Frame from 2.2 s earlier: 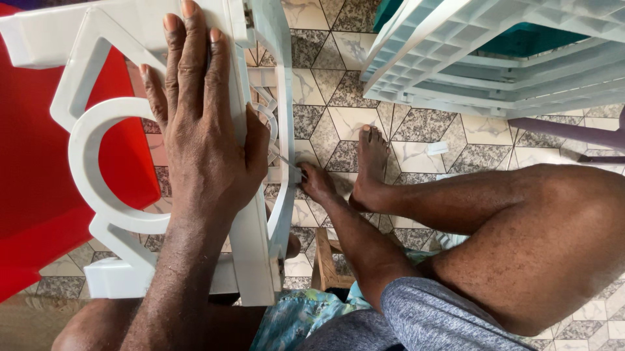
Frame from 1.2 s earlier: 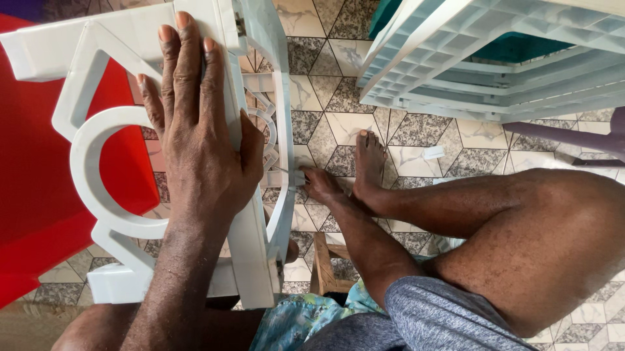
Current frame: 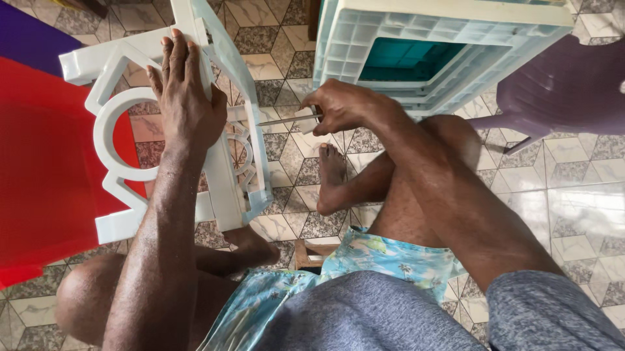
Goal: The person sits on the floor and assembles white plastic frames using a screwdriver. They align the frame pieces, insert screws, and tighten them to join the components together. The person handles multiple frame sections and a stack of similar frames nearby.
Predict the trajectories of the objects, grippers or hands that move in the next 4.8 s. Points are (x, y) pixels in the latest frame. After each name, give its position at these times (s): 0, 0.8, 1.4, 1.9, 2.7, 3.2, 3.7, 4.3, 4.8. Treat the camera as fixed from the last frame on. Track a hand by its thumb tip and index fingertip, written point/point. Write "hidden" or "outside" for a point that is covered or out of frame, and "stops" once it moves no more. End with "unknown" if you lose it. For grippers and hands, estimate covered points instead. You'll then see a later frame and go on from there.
white plastic frame with decorative ring panels: (217, 137) (222, 125) (229, 115) (230, 108) (227, 120) (233, 125) (216, 113) (220, 123) (221, 114)
screwdriver with red and black handle: (308, 117) (384, 116) (372, 160) (371, 161) (374, 135) (279, 23) (238, 61) (241, 69) (232, 58)
small white plastic clip: (307, 121) (380, 119) (363, 159) (367, 157) hidden hidden hidden hidden hidden
left hand: (211, 93)/(187, 42) (214, 92)/(200, 44) (219, 87)/(206, 43) (220, 89)/(206, 46) (225, 91)/(207, 43) (224, 84)/(218, 56) (191, 91)/(171, 50) (142, 95)/(110, 121) (109, 89)/(99, 113)
right hand: (314, 136)/(302, 109) (380, 134)/(384, 113) (362, 165)/(372, 152) (365, 163)/(375, 152) (366, 139)/(372, 131) (269, 38)/(275, 16) (210, 78)/(230, 73) (216, 82)/(233, 83) (211, 84)/(222, 81)

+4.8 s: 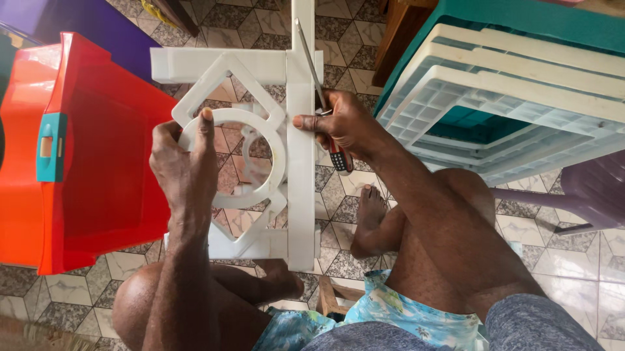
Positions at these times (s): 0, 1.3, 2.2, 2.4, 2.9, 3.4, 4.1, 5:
white plastic frame with decorative ring panels: (298, 151) (291, 130) (296, 131) (297, 133) (298, 136) (302, 128) (299, 100) (283, 96)
screwdriver with red and black handle: (322, 102) (325, 150) (372, 188) (364, 145) (314, 110) (327, 125) (322, 96) (322, 156)
left hand: (208, 115)/(189, 131) (261, 85)/(252, 68) (318, 172)/(297, 136) (319, 180)/(301, 143) (327, 178)/(297, 140) (309, 150)/(302, 142) (323, 165)/(300, 127) (321, 203)/(316, 162)
right hand: (297, 124)/(305, 120) (301, 175)/(306, 146) (363, 194)/(353, 201) (354, 155)/(343, 158) (286, 106)/(305, 112) (294, 100)/(303, 122) (298, 105)/(294, 95) (310, 194)/(308, 135)

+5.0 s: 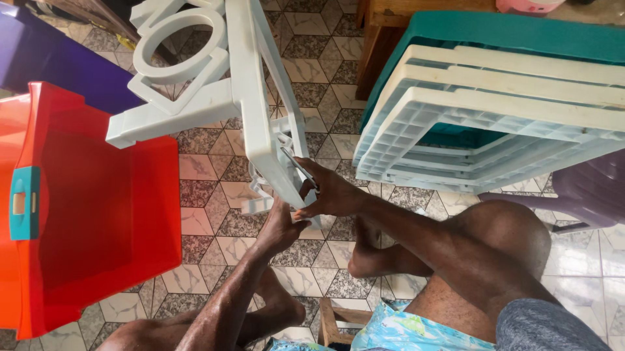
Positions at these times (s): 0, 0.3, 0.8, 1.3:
white plastic frame with decorative ring panels: (259, 122) (277, 115) (276, 129) (285, 150)
screwdriver with red and black handle: (306, 177) (311, 187) (312, 220) (317, 239)
left hand: (311, 223)/(301, 183) (305, 228)/(301, 193) (261, 288)/(261, 280) (258, 193)/(262, 166)
right hand: (298, 218)/(289, 158) (301, 225)/(296, 165) (304, 252)/(300, 197) (305, 263)/(303, 211)

